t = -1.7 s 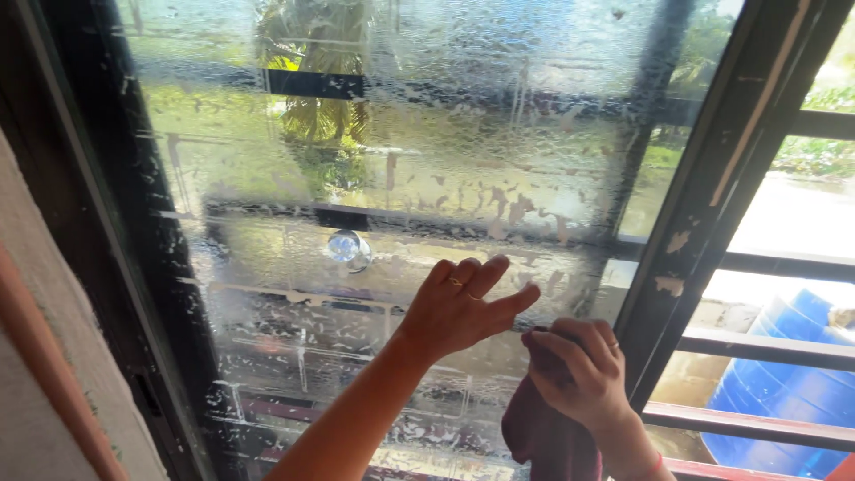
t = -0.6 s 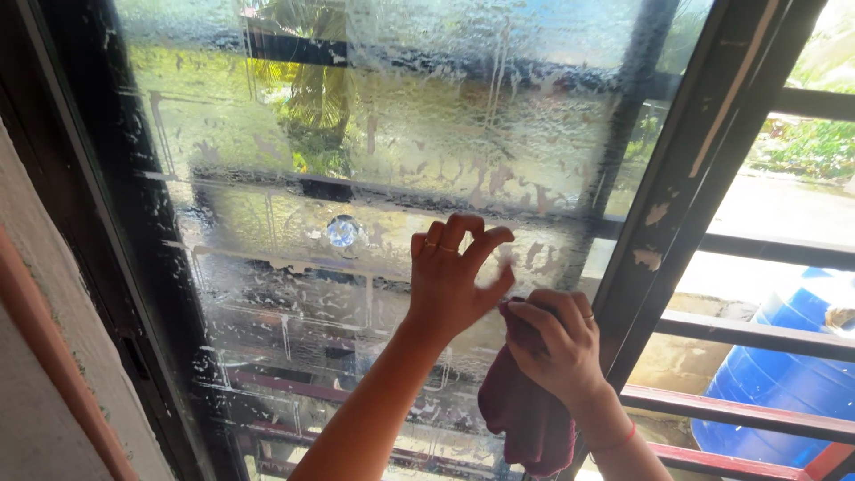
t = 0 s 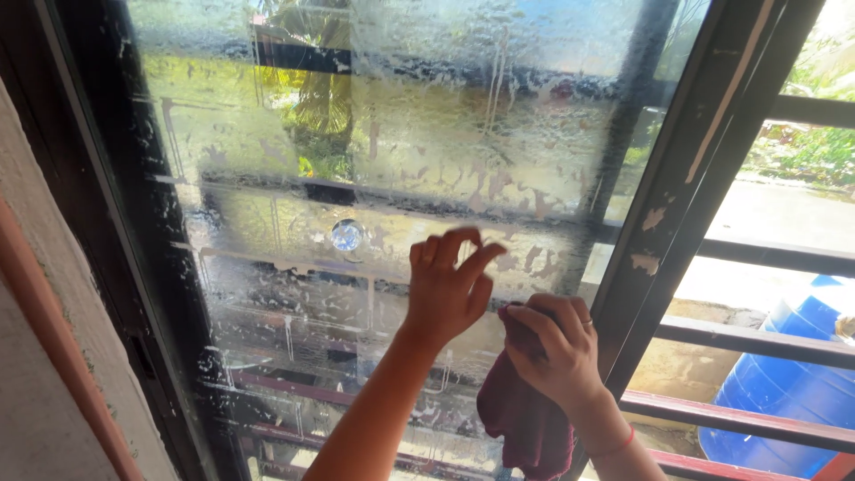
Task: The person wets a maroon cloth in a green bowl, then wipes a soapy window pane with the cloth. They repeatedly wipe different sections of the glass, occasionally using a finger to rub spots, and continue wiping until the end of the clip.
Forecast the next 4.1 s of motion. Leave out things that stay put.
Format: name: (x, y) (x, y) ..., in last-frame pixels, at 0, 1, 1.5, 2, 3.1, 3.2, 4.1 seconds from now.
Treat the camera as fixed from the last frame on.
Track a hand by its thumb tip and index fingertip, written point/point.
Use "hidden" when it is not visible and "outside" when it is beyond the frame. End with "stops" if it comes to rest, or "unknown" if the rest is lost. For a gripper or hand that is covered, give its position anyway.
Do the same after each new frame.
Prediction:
maroon cloth: (525, 409) (553, 369) (570, 371) (555, 368) (550, 364) (549, 367) (543, 380)
left hand: (483, 268)/(499, 244) (462, 267)/(477, 245) (456, 266)/(473, 245) (451, 270)/(467, 247) (461, 272)/(469, 249) (471, 275)/(470, 253) (484, 263)/(483, 233)
right hand: (511, 337)/(514, 309) (522, 285)/(494, 263) (536, 290)/(493, 269) (528, 284)/(492, 263) (515, 277)/(503, 264) (505, 281)/(504, 260) (526, 281)/(531, 275)

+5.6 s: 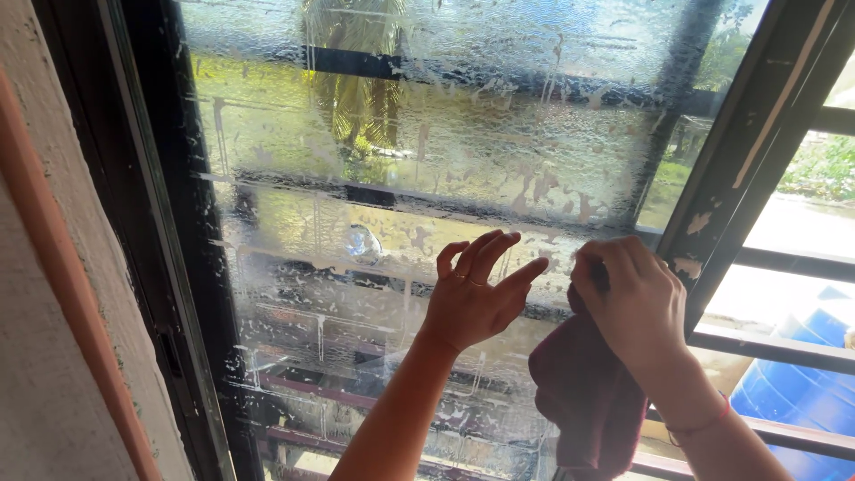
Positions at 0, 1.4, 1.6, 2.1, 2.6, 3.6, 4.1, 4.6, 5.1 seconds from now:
maroon cloth: (588, 387) (630, 365) (586, 318) outside outside (584, 83) (154, 40) (428, 103) (631, 230)
left hand: (521, 280)/(545, 259) (586, 273)/(594, 243) (506, 125)/(522, 112) (148, 99)/(104, 23) outside (27, 145)/outside (12, 149)/outside (30, 160)/outside (48, 152)/(1, 88)
right hand: (581, 263)/(589, 256) (617, 254)/(650, 196) (663, 258)/(690, 224) outside outside (525, 37)/(562, 65) outside/(71, 1) (362, 53)/(395, 86) (612, 156)/(627, 181)

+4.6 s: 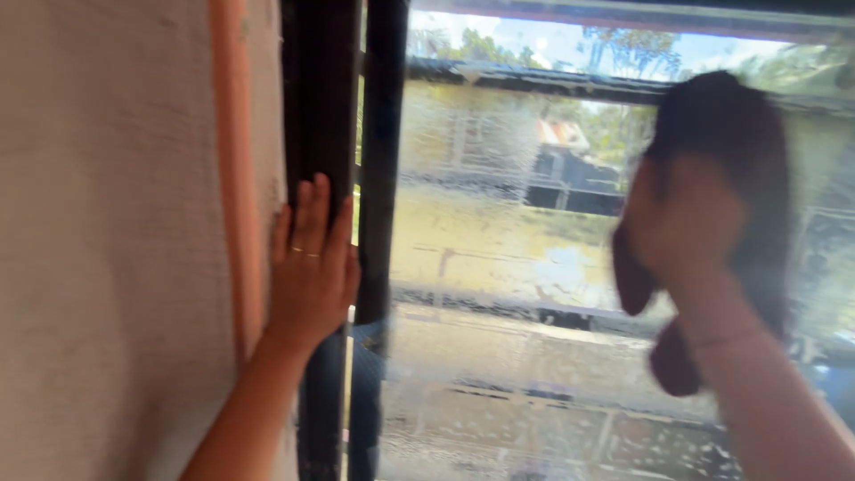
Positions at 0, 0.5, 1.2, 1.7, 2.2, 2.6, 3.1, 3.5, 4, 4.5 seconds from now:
maroon cloth: (715, 207) outside (482, 248) (512, 280) (836, 338) (704, 344) (448, 305) (725, 319) outside (500, 352)
left hand: (352, 248)/(346, 199) (359, 240)/(355, 190) (359, 232)/(350, 178) (346, 223)/(358, 173) (359, 230)/(365, 176) (357, 236)/(365, 185) (380, 278)/(376, 226) (360, 275)/(371, 224) (378, 282)/(389, 240) (369, 290)/(385, 246)
right hand: (643, 167)/(663, 190) (831, 246)/(845, 266) (404, 236)/(422, 247) (438, 268)/(460, 272) (749, 325)/(783, 346) (621, 288)/(671, 297) (376, 298)/(395, 307) (637, 309)/(678, 334) (792, 340)/(821, 332) (428, 327)/(444, 347)

